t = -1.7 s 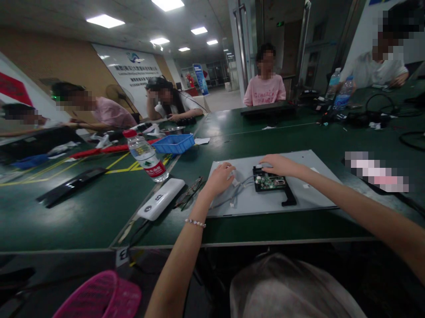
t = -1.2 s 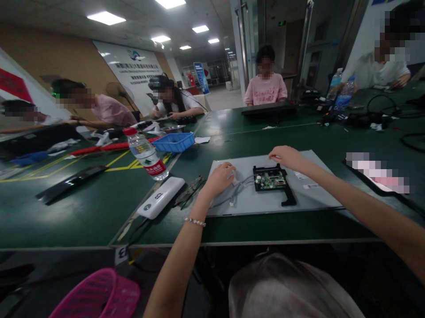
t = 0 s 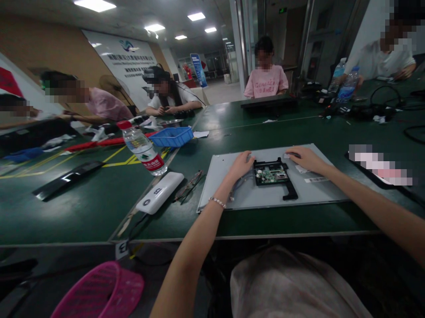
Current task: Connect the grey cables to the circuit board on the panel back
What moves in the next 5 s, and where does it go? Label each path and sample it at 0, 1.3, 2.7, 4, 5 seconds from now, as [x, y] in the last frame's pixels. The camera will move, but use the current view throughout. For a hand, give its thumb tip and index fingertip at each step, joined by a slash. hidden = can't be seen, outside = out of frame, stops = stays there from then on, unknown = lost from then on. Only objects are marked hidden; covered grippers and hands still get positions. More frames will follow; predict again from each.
short white tape strip: [301, 170] [301, 170] [301, 170] [303, 167] [293, 173]
left hand: [254, 157]/[253, 153] [261, 188]/[263, 157] [262, 188]/[261, 156] [276, 185]/[286, 172] [282, 184]/[291, 169]
right hand: [290, 156]/[285, 154] [290, 157]/[286, 157] [265, 160]/[262, 162] [306, 170]/[301, 166] [292, 174]/[285, 168]

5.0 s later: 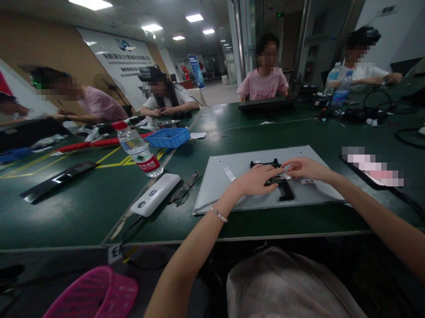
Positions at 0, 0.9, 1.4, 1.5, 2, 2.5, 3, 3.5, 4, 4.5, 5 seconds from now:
long white tape strip: [229, 174] [230, 175] [230, 175] [231, 175] [237, 178] [237, 181] [239, 185] [237, 181] [227, 175] stops
short white tape strip: [287, 175] [288, 173] [286, 175] [286, 174] [285, 174] [285, 175] [286, 175] [287, 175] [289, 174] [300, 167] [300, 167]
left hand: [277, 186]/[286, 171] [266, 167]/[267, 157] [227, 170]/[227, 164] [225, 170]/[228, 167] [230, 168]/[232, 168] [243, 183]/[240, 178] [245, 188]/[239, 179] [236, 174]/[237, 169] [223, 169]/[228, 169] [226, 168]/[228, 163] [229, 168]/[231, 163]
right hand: [287, 175]/[281, 169] [290, 168]/[286, 168] [289, 169]/[283, 170] [288, 169]/[283, 169] [288, 169]/[283, 170] [288, 169]/[283, 170] [289, 169]/[283, 170] [291, 175]/[286, 171] [292, 174]/[289, 173] [287, 162]/[283, 158] [257, 162]/[256, 164]

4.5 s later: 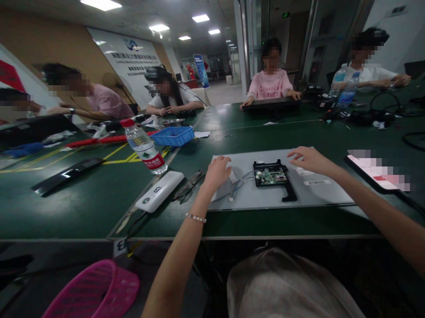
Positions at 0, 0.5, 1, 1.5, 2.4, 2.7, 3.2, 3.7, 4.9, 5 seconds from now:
left hand: [229, 168]/[231, 162] [232, 167]/[234, 162] [235, 167]/[237, 162] [260, 168]/[257, 152] [264, 189]/[262, 159] [265, 191]/[262, 159] [265, 191]/[262, 160] [264, 191]/[262, 160] [265, 190]/[266, 159] [265, 190]/[266, 160]
right hand: [290, 162]/[286, 159] [260, 162]/[258, 164] [288, 158]/[285, 159] [292, 157]/[288, 154] [294, 155]/[291, 156] [292, 155]/[287, 153] [272, 162]/[269, 164] [272, 163]/[269, 165] [303, 171]/[301, 168] [302, 171]/[301, 169]

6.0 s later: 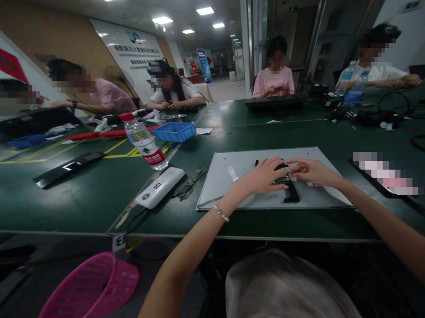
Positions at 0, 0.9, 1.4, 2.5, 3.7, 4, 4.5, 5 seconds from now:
long white tape strip: [233, 173] [233, 173] [233, 173] [241, 178] [243, 182] [238, 178] [235, 172] [232, 168]
short white tape strip: [292, 177] [297, 176] [296, 179] [296, 177] [298, 174] [308, 172] stops
left hand: [286, 187]/[293, 170] [274, 175]/[281, 164] [233, 169]/[234, 162] [246, 183]/[245, 181] [239, 177]/[241, 177] [235, 172]/[237, 173] [230, 172]/[238, 168] [234, 169]/[239, 158]
right hand: [294, 176]/[286, 165] [298, 172]/[292, 167] [296, 172]/[291, 172] [296, 173]/[291, 174] [299, 174]/[298, 174] [307, 166]/[305, 164] [274, 165]/[270, 163] [281, 157]/[276, 159]

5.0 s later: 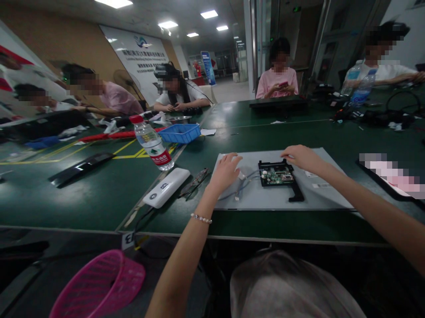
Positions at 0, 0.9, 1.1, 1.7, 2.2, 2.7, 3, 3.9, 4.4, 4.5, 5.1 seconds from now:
left hand: [238, 169]/[243, 159] [243, 168]/[250, 158] [244, 168]/[250, 160] [268, 190]/[268, 155] stops
right hand: [286, 158]/[281, 159] [301, 161]/[295, 160] [302, 161]/[296, 159] [297, 164]/[292, 162] [296, 157]/[293, 158] [282, 163]/[282, 166] [281, 165]/[278, 166] [311, 172]/[309, 171] [308, 171]/[304, 169] [311, 175]/[307, 171] [309, 175]/[306, 175]

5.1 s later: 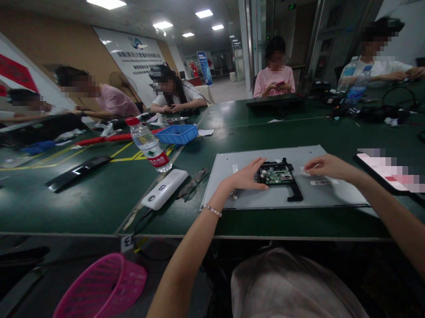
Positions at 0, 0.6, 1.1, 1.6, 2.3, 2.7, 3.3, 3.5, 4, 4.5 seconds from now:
long white tape strip: [235, 168] [235, 168] [235, 168] [235, 168] [235, 168] [237, 171] [244, 178] [245, 180] [250, 184] hidden
short white tape strip: [306, 170] [297, 175] [297, 176] [298, 176] [300, 174] hidden hidden hidden hidden hidden
left hand: [268, 190]/[267, 158] [268, 190]/[267, 158] [267, 190]/[267, 159] [267, 190]/[266, 159] [238, 160]/[239, 154] [234, 169]/[237, 167] [240, 173]/[240, 169] [243, 177]/[243, 171] [248, 184]/[247, 181] [254, 186]/[247, 177]
right hand: [307, 172]/[304, 173] [299, 177]/[295, 176] [297, 177]/[296, 177] [296, 177]/[294, 177] [298, 171]/[293, 171] [288, 182]/[278, 178] [291, 180]/[280, 178] [292, 179]/[282, 175] [295, 176]/[285, 171] [295, 175]/[287, 169]

